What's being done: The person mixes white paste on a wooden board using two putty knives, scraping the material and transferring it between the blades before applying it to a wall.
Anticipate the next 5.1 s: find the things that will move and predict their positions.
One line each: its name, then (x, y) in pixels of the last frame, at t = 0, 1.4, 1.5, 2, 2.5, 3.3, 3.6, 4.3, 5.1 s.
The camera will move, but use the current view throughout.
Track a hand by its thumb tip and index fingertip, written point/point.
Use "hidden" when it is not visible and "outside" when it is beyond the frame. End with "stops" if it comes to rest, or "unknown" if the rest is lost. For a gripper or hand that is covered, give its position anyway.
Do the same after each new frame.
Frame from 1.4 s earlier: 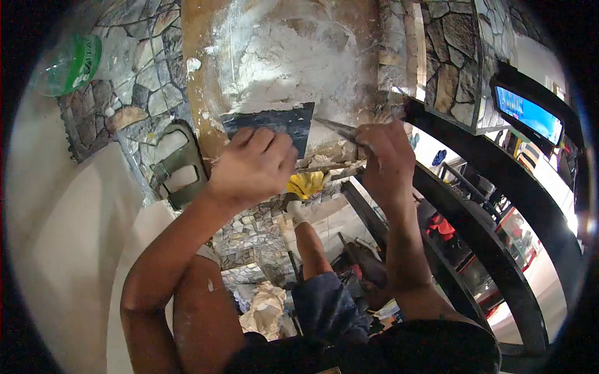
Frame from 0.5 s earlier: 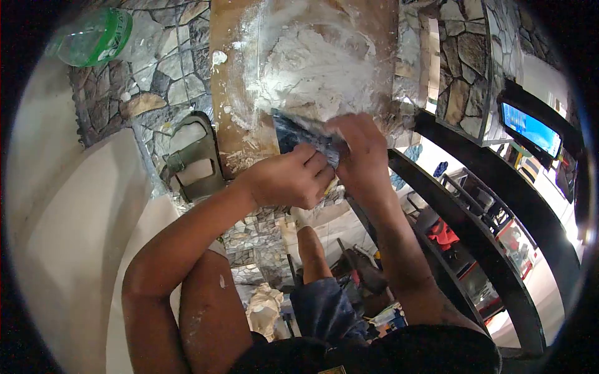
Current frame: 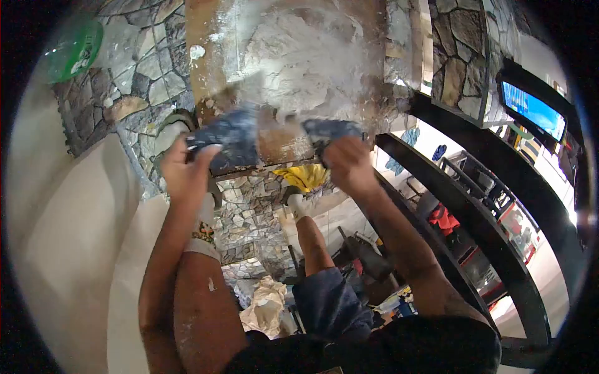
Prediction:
wide blue steel putty knife: (227, 138) (249, 193) (236, 174) (259, 138) (299, 88) (268, 153) (257, 205) (250, 204) (248, 204)
dark steel putty knife: (331, 134) (323, 97) (334, 99) (330, 95) (365, 85) (344, 108) (341, 100) (326, 113) (300, 101)
left hand: (215, 146)/(208, 140) (239, 186)/(237, 176) (227, 168)/(220, 158) (293, 97)/(296, 88) (282, 103)/(276, 91) (252, 148)/(246, 134) (252, 195)/(253, 182) (245, 193)/(247, 178) (246, 200)/(246, 188)
right hand: (332, 162)/(330, 157) (351, 97)/(345, 88) (356, 108)/(348, 108) (343, 113)/(340, 121) (380, 89)/(386, 85) (363, 123)/(361, 105) (364, 114)/(341, 94) (348, 121)/(328, 111) (321, 107)/(301, 96)

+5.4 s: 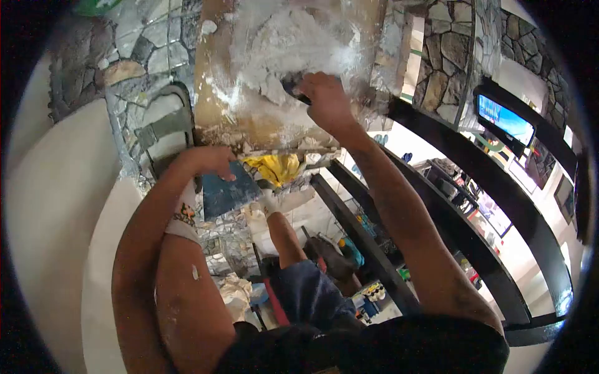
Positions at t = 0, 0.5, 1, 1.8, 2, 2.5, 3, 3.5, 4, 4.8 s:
wide blue steel putty knife: (227, 190) (228, 189) (228, 189) (228, 191) (234, 187) (255, 98) (313, 89) (285, 67) (287, 79) (291, 99)
dark steel putty knife: (296, 87) (288, 73) (296, 58) (279, 75) (290, 75) (334, 91) (326, 101) (343, 97) (335, 91) (327, 113)
left hand: (231, 179)/(229, 166) (231, 182)/(226, 170) (231, 181)/(231, 172) (231, 181)/(228, 169) (237, 181)/(233, 173) (253, 100)/(244, 72) (309, 103)/(308, 83) (280, 67)/(272, 51) (314, 79)/(308, 75) (301, 150)/(301, 138)
right hand: (317, 94)/(303, 85) (314, 85)/(298, 75) (316, 67)/(304, 64) (290, 86)/(281, 83) (311, 81)/(298, 78) (339, 93)/(340, 78) (323, 103)/(327, 93) (360, 112)/(367, 107) (342, 121)/(340, 114) (349, 137)/(339, 112)

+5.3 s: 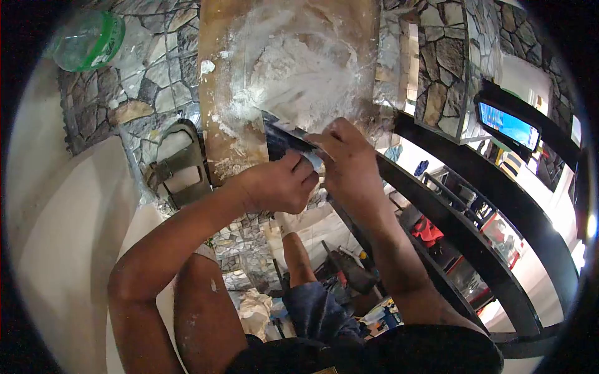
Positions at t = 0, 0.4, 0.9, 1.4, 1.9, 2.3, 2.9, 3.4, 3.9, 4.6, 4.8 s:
wide blue steel putty knife: (285, 146) (283, 149) (294, 108) (263, 111) (241, 153) (244, 211) (243, 211) (241, 211) (242, 213) (246, 210) (248, 210)
dark steel putty knife: (294, 135) (330, 116) (319, 124) (321, 157) (301, 169) (294, 152) (311, 111) (299, 116) (292, 118) (283, 119) (292, 102)
left hand: (293, 189)/(295, 178) (264, 168)/(264, 158) (284, 115)/(280, 111) (267, 112)/(254, 98) (235, 153)/(229, 142) (243, 208)/(243, 188) (244, 208)/(242, 191) (244, 210)/(242, 192) (242, 213)/(241, 193) (242, 216)/(244, 197) (244, 215)/(245, 196)
right hand: (325, 160)/(311, 139) (360, 123)/(353, 114) (335, 158)/(329, 145) (326, 173)/(335, 160) (307, 188)/(303, 180) (292, 172)/(291, 171) (333, 112)/(319, 99) (319, 118)/(307, 112) (314, 124)/(299, 116) (301, 128)/(291, 120) (310, 115)/(296, 107)

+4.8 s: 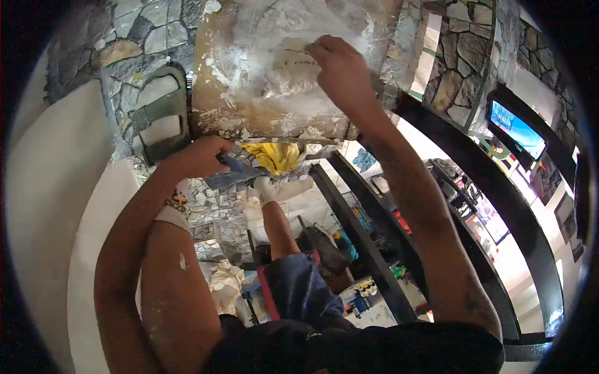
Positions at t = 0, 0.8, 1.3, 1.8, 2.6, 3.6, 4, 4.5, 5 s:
wide blue steel putty knife: (232, 171) (230, 170) (229, 169) (227, 169) (230, 171) (227, 171) (228, 172) (232, 167) (315, 89)
dark steel putty knife: (301, 54) (286, 70) (289, 67) (292, 63) hidden (378, 98) (340, 86) (300, 96) (327, 109)
left hand: (227, 176)/(230, 155) (224, 169)/(221, 155) (225, 171)/(223, 159) (225, 172)/(225, 157) (225, 166)/(225, 152) (227, 170)/(225, 155) (225, 171)/(224, 156) (229, 160)/(227, 146) (305, 103)/(304, 80)
right hand: (320, 71)/(305, 60) (305, 83)/(296, 77) (273, 74)/(269, 69) (295, 80)/(286, 76) (307, 88)/(311, 82) (379, 91)/(385, 88) (348, 80)/(362, 73) (314, 118)/(307, 106) (321, 109)/(334, 104)

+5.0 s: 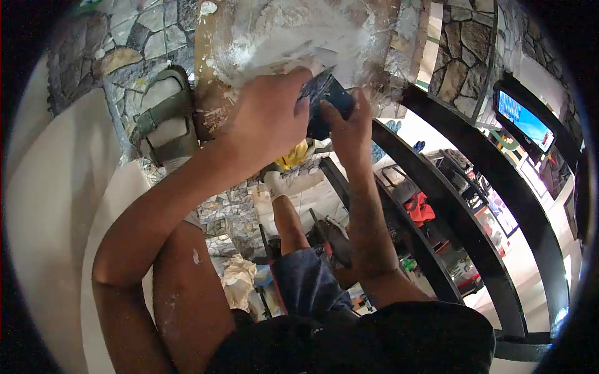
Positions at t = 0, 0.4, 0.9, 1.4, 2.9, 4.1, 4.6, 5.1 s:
wide blue steel putty knife: (314, 86) (300, 70) (344, 78) (306, 33) (301, 82) (293, 72) (301, 79) (305, 83)
dark steel putty knife: (329, 105) (325, 94) (339, 100) (329, 89) (348, 73) (359, 74) (352, 80) (364, 90)
left hand: (305, 101)/(303, 78) (301, 81)/(299, 55) (330, 84)/(326, 66) (297, 41)/(286, 28) (314, 138)/(310, 128) (289, 78)/(279, 64) (322, 67)/(323, 55) (318, 136)/(322, 123)
right hand: (324, 104)/(337, 99) (332, 106)/(346, 99) (346, 114)/(343, 104) (355, 111)/(351, 108) (363, 74)/(355, 65) (375, 102)/(376, 103) (363, 116)/(363, 114) (382, 112)/(378, 88)

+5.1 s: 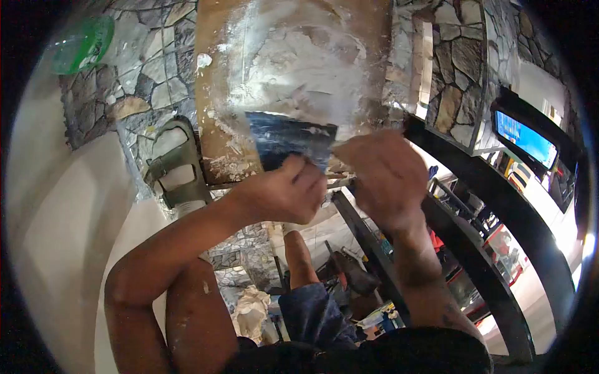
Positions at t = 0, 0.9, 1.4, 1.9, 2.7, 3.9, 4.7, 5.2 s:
wide blue steel putty knife: (290, 139) (290, 144) (290, 121) (245, 172) (237, 214) stops
dark steel putty knife: (335, 150) (305, 121) (324, 133) (330, 160) (290, 155) (320, 136) (317, 128) (311, 120)
left hand: (305, 189)/(307, 177) (293, 197)/(295, 190) (284, 138)/(275, 117) (233, 172)/(227, 153) (231, 213)/(237, 195) stops
right hand: (356, 168)/(346, 148) (330, 130)/(318, 120) (343, 162)/(342, 164) (342, 184)/(338, 183) (312, 160)/(302, 154) (336, 149)/(322, 135) (346, 139)/(326, 132) (337, 129)/(321, 120)

